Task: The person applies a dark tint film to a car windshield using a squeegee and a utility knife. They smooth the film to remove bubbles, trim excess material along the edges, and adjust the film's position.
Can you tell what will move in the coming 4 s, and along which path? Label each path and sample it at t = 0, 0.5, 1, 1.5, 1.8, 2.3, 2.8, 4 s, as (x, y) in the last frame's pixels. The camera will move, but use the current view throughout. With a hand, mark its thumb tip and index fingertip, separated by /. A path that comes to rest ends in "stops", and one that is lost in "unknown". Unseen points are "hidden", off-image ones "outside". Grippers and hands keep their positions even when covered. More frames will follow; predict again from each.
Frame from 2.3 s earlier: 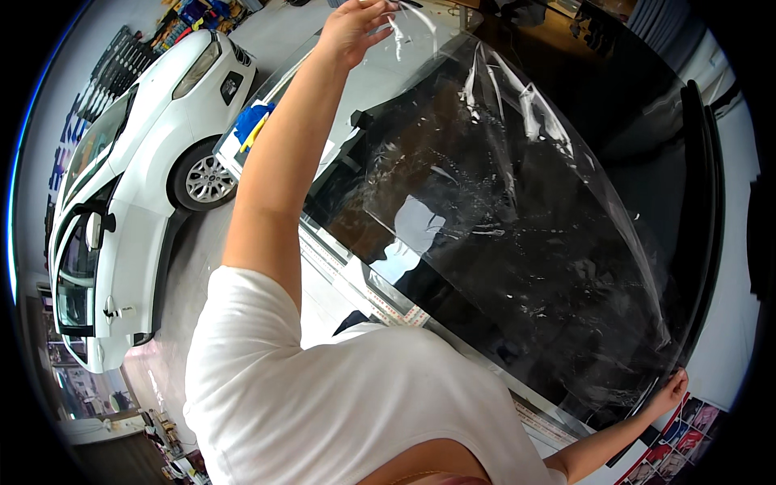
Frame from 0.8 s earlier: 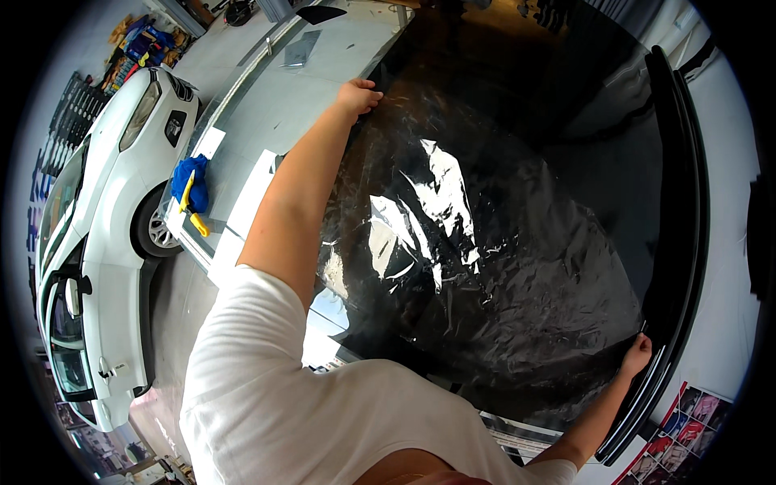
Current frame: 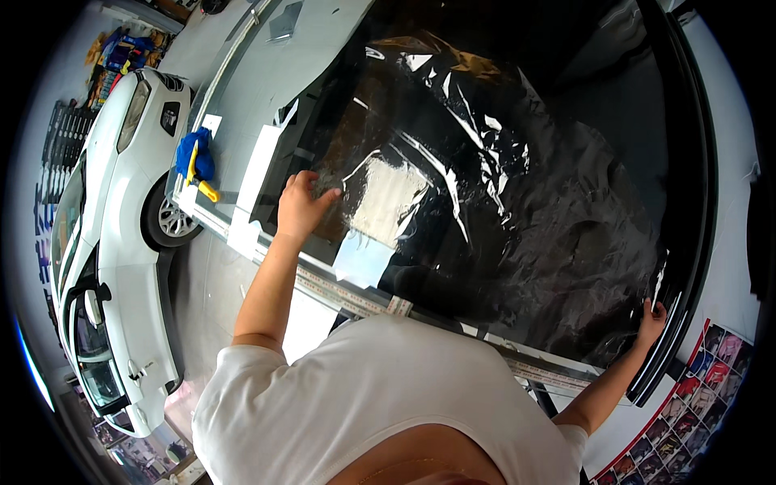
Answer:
clear plastic film sheet: (497, 200) (493, 200) (503, 207) (515, 212) (511, 210) (509, 207) (513, 209) (524, 218)
left hand: (335, 191)/(315, 176) (347, 191)/(334, 181) (350, 185)/(340, 169) (328, 170)/(315, 149) (332, 178)/(318, 159) (339, 190)/(324, 166) (335, 187)/(325, 170) (461, 169)/(453, 121)
right hand: (649, 299)/(656, 302) (634, 330)/(638, 331) (630, 341)/(628, 344) (638, 344)/(636, 344) (642, 348)/(641, 347) (645, 350)/(643, 349) (650, 354)/(648, 351) (662, 372)/(660, 370)

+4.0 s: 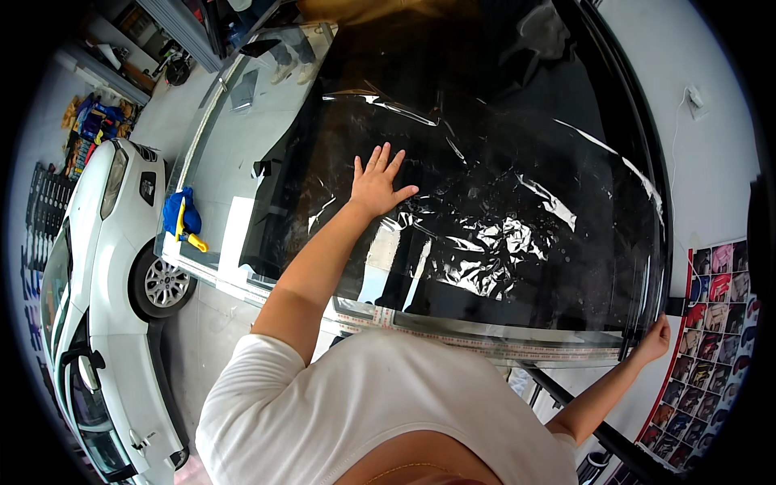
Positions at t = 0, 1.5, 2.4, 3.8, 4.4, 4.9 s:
clear plastic film sheet: (479, 218) (454, 197) (434, 204) (454, 202) (445, 207) (453, 210)
left hand: (415, 189)/(401, 151) (263, 220)/(244, 214) (261, 208)/(255, 214) (395, 245)/(393, 211) (397, 243)/(390, 209) (419, 249)/(423, 217)
right hand: (662, 315)/(659, 315) (592, 255)/(605, 244) (530, 275)/(543, 252) (544, 185)/(553, 172) (456, 264)/(461, 235) (444, 260)/(449, 234)

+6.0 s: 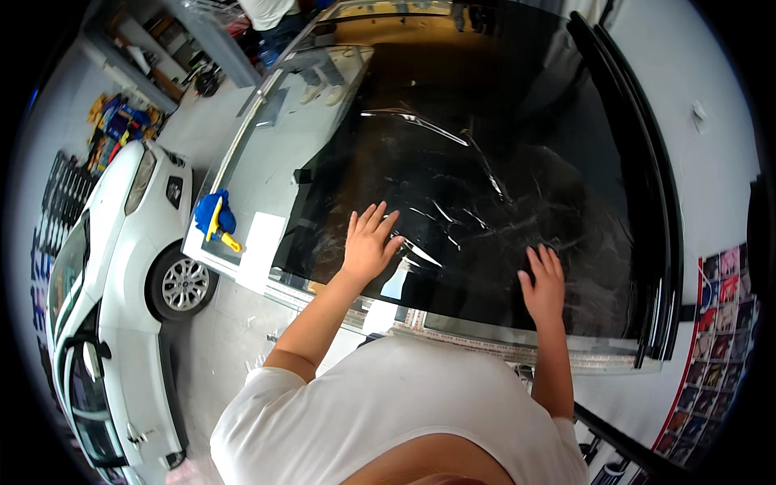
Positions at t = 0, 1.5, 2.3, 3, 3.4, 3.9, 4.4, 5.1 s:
left hand: (401, 238)/(395, 213) (389, 299)/(385, 266) (371, 300)/(365, 274) (364, 303)/(361, 280) (365, 304)/(362, 281) (371, 306)/(366, 282) stops
right hand: (524, 272)/(532, 251) (585, 280)/(596, 261) (624, 286)/(638, 281) (476, 244)/(475, 219) (459, 200)/(460, 177) (423, 166)/(424, 148) (371, 148)/(372, 129) (382, 149)/(381, 127)

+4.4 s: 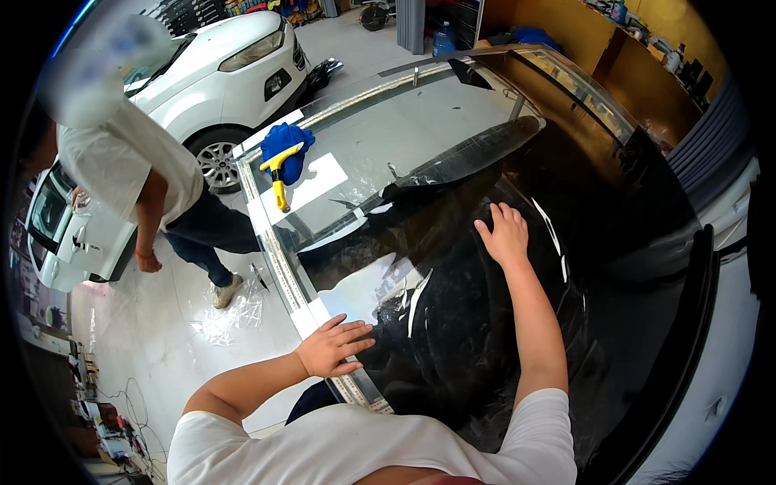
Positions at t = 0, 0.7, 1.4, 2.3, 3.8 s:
left hand: (359, 365)/(372, 343) (360, 364)/(374, 341) (357, 364)/(370, 343) (353, 354)/(367, 335) (357, 344)/(370, 328)
right hand: (479, 222)/(494, 205) (487, 231)/(503, 210) (470, 207)/(486, 187) (554, 334)/(577, 316) (496, 457)/(528, 450)

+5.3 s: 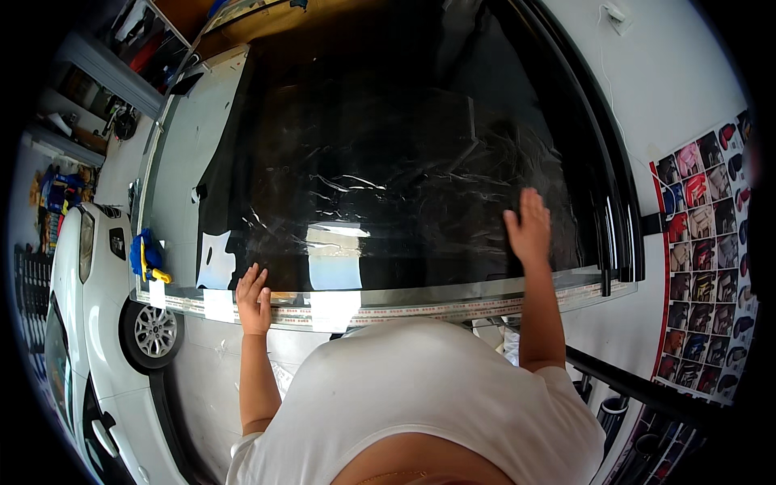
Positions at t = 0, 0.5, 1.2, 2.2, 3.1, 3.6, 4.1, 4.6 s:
right hand: (507, 213)/(526, 189) (377, 203)/(384, 165) (413, 148)/(427, 120) (483, 164)/(495, 138) (548, 175)/(563, 161) (497, 192)/(511, 165) (539, 205)/(549, 183) (568, 260)/(579, 251)

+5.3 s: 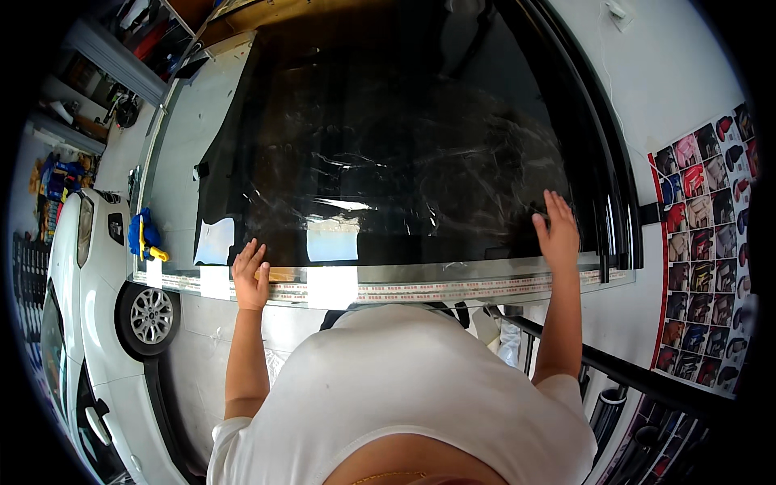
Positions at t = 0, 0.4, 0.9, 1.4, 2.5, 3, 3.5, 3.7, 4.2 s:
left hand: (265, 264)/(264, 248) (267, 263)/(264, 248) (271, 263)/(267, 247) (275, 263)/(269, 248) (263, 261)/(238, 243) (236, 359)/(221, 351) (228, 401)/(226, 399) (203, 377)/(200, 375) (147, 278)/(143, 274)
right hand: (534, 222)/(545, 199) (536, 238)/(549, 220) (445, 196)/(455, 169) (393, 250)/(394, 210) (291, 186)/(299, 151) (280, 184)/(301, 155) (192, 245)/(192, 234) (174, 208)/(173, 198) (172, 147)/(169, 134)

